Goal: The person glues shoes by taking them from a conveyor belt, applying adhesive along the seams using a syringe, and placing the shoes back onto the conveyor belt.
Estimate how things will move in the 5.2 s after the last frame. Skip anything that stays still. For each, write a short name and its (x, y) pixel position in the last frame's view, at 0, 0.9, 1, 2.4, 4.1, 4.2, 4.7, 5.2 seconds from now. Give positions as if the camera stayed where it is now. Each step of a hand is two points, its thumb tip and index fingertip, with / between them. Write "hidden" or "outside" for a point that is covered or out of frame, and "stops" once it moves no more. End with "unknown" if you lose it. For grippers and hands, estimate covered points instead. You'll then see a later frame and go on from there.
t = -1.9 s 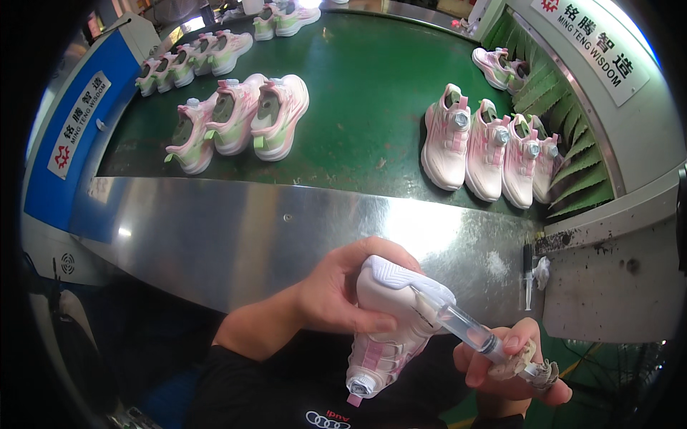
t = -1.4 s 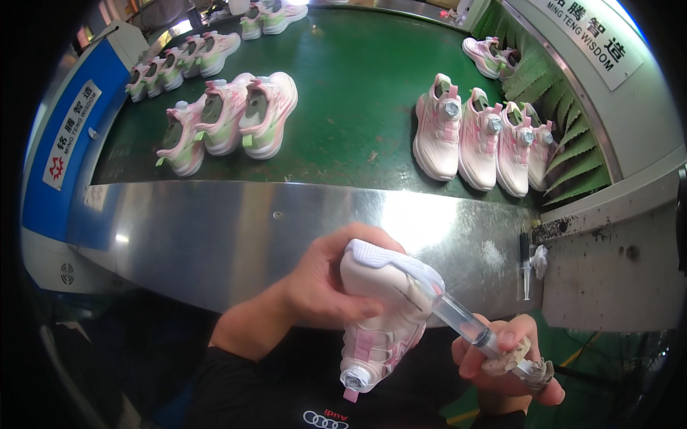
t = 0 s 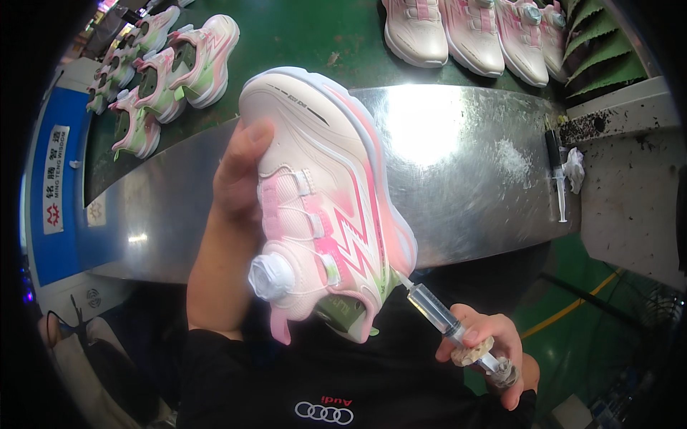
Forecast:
clear glue syringe with padded plunger: (453, 327) (432, 306) (431, 306) (453, 387) (461, 363) (462, 363) (518, 360) (496, 200)
pink and white sneaker: (322, 204) (297, 225) (290, 228) (333, 260) (388, 223) (389, 221) (381, 227) (339, 90)
left hand: (251, 128)/(307, 100) (210, 173)/(240, 160) (203, 193)/(226, 173) (348, 348)/(379, 295) (439, 295)/(467, 272) (441, 295)/(469, 271) (411, 318)/(444, 283) (319, 179)/(334, 146)
right hand: (513, 409)/(469, 339) (465, 392)/(440, 316) (457, 390)/(436, 313) outside/(449, 400) (431, 399)/(440, 383) (432, 396)/(441, 381) (446, 399)/(497, 380) (448, 255)/(492, 205)

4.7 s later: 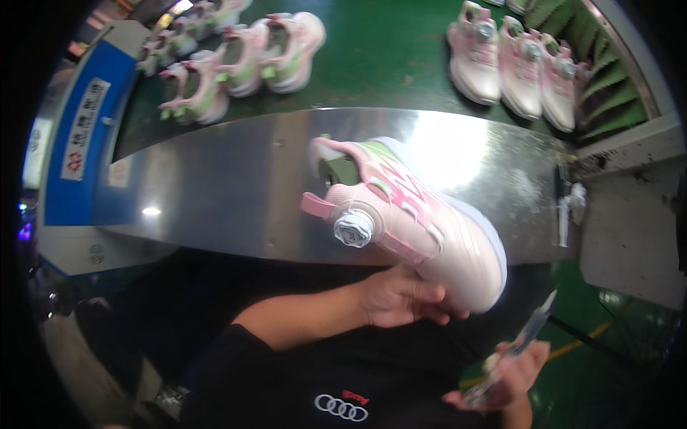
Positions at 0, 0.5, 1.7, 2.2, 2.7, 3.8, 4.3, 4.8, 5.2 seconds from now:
clear glue syringe with padded plunger: (518, 345) (505, 213) (495, 210) (516, 233) (534, 255) (517, 261) (517, 262) (501, 258) (483, 275)
pink and white sneaker: (413, 220) (394, 107) (451, 53) stops
pink and white sneaker: (292, 50) (292, 50) hidden (292, 140) (367, 162) (403, 227) (399, 213) (397, 192) (398, 180)
left hand: (432, 294)/(459, 274) (374, 170)/(383, 151) unknown
right hand: (449, 386)/(501, 358) (462, 256)/(502, 216) (451, 248)/(492, 205) (489, 262)/(519, 214) (502, 309)/(528, 232) (608, 350)/(547, 257) (593, 365)/(545, 268) (564, 356)/(517, 264) (543, 360)/(494, 280)

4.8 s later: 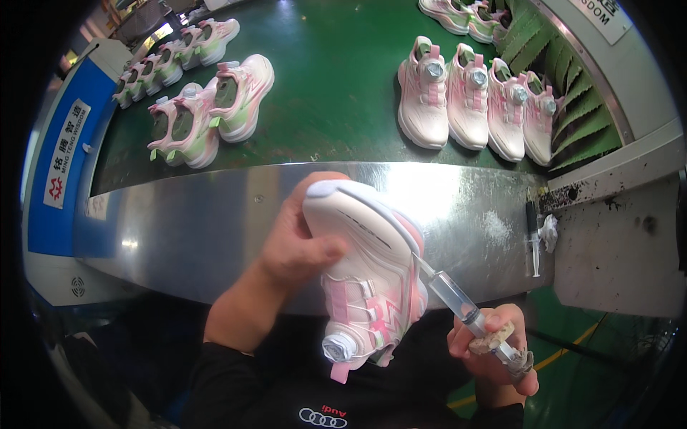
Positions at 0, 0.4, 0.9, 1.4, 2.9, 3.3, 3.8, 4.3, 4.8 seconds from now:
clear glue syringe with padded plunger: (471, 316) (455, 329) (450, 351) (444, 350) (414, 354) (448, 395) (478, 409) (460, 398) (452, 387)
pink and white sneaker: (367, 273) (349, 261) (339, 251) (328, 252) (331, 296) (349, 295) (378, 293) (388, 281) (393, 270)
left hand: (344, 255)/(351, 185) (326, 216)/(350, 173) (311, 180)/(351, 170) (313, 168)/(347, 167) (313, 372)/(320, 320) (357, 373)/(384, 336) (406, 353)/(426, 329) (430, 331)/(446, 310) (441, 329)/(459, 313)
right hand: (535, 395)/(486, 322) (517, 397)/(465, 333) (504, 411)/(459, 357) (487, 411)/(452, 355) outside/(417, 362) outside/(451, 404) outside/(478, 427) outside/(446, 412) (421, 417)/(437, 397)

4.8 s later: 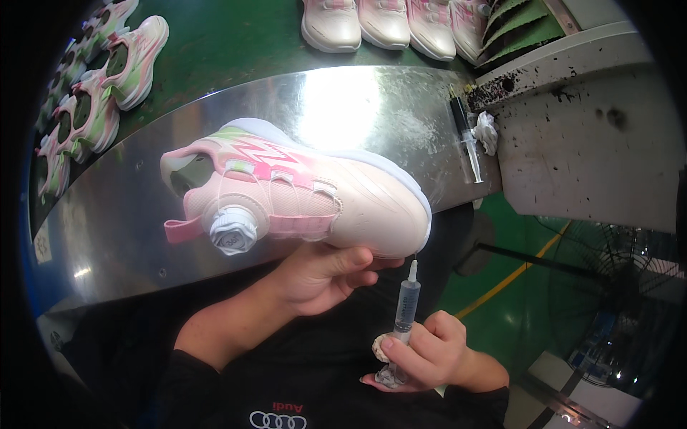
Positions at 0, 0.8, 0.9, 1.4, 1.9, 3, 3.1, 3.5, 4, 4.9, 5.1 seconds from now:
clear glue syringe with padded plunger: (403, 325) (401, 319) (405, 326) (412, 184) (386, 160) (400, 161) (411, 168) (424, 181) (449, 190) (354, 226) (367, 227)
pink and white sneaker: (301, 195) (307, 187) (300, 186) (237, 213) (304, 4) stops
pink and white sneaker: (135, 63) (135, 63) (135, 63) (135, 63) (135, 63) (181, 164) (186, 169) (191, 165) (256, 171) (260, 206) (261, 214)
left hand: (364, 253)/(387, 231) (367, 244)/(387, 221) (365, 243)/(384, 222) (224, 307)/(240, 239) (175, 93)/(171, 80) (174, 253)/(130, 187) (136, 214)/(122, 167) (174, 92)/(177, 104) (191, 125)/(209, 76) unknown
right hand: (377, 367)/(386, 341) (376, 359)/(386, 333) (380, 365)/(392, 345) (372, 241)/(404, 186) (354, 217)/(385, 162) (365, 224)/(398, 163) (378, 228)/(409, 167) (416, 219)/(428, 159) (521, 312)/(455, 172) (577, 344)/(400, 218) (577, 344)/(409, 233)

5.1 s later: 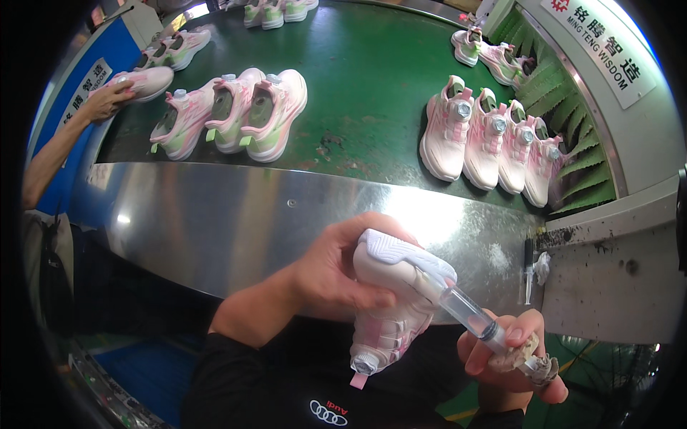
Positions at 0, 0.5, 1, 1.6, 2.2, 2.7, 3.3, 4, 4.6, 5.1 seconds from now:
clear glue syringe with padded plunger: (489, 331) (483, 327) (467, 324) (450, 344) (447, 353) (440, 353) (427, 342) (410, 344) (418, 371) (463, 416)
pink and white sneaker: (395, 300) (385, 288) (375, 275) (369, 260) (368, 259) (359, 259) (319, 262) (310, 294) (331, 300) (360, 300)
left hand: (389, 313)/(409, 240) (376, 282)/(391, 216) (362, 240)/(370, 187) (351, 198)/(377, 183) (351, 185)/(379, 183) (348, 172)/(374, 178) (271, 189)/(292, 196) (254, 326)/(258, 296) (326, 375)/(335, 330) (391, 367)/(412, 349)
right hand: (565, 395)/(513, 337) (544, 400)/(502, 333) (512, 400)/(481, 329) (491, 408)/(459, 348) (485, 410)/(458, 357) (468, 414)/(445, 360) (440, 408)/(432, 351) (411, 413)/(414, 352) outside/(417, 376) outside/(462, 426)

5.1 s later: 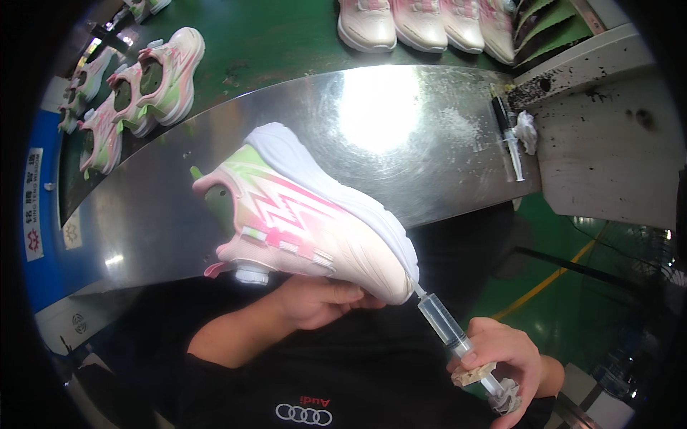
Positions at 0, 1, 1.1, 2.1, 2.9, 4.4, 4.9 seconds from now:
clear glue syringe with padded plunger: (459, 345) (441, 319) (440, 320) (432, 311) (460, 221) (455, 205) (483, 163)
pink and white sneaker: (306, 220) (333, 190) (332, 188) (336, 185) (231, 210) (255, 170) (272, 182)
left hand: (355, 291)/(379, 262) (398, 242)/(417, 219) (398, 241)/(417, 219) (402, 238)/(420, 214) (151, 233)/(156, 196) (174, 128)/(203, 101) (200, 124)/(238, 110)
right hand: (489, 425)/(457, 362) (413, 370)/(424, 338) (413, 368)/(423, 337) (404, 350)/(417, 326) (418, 287)/(451, 233) (429, 275)/(451, 211) (475, 221)/(486, 156)

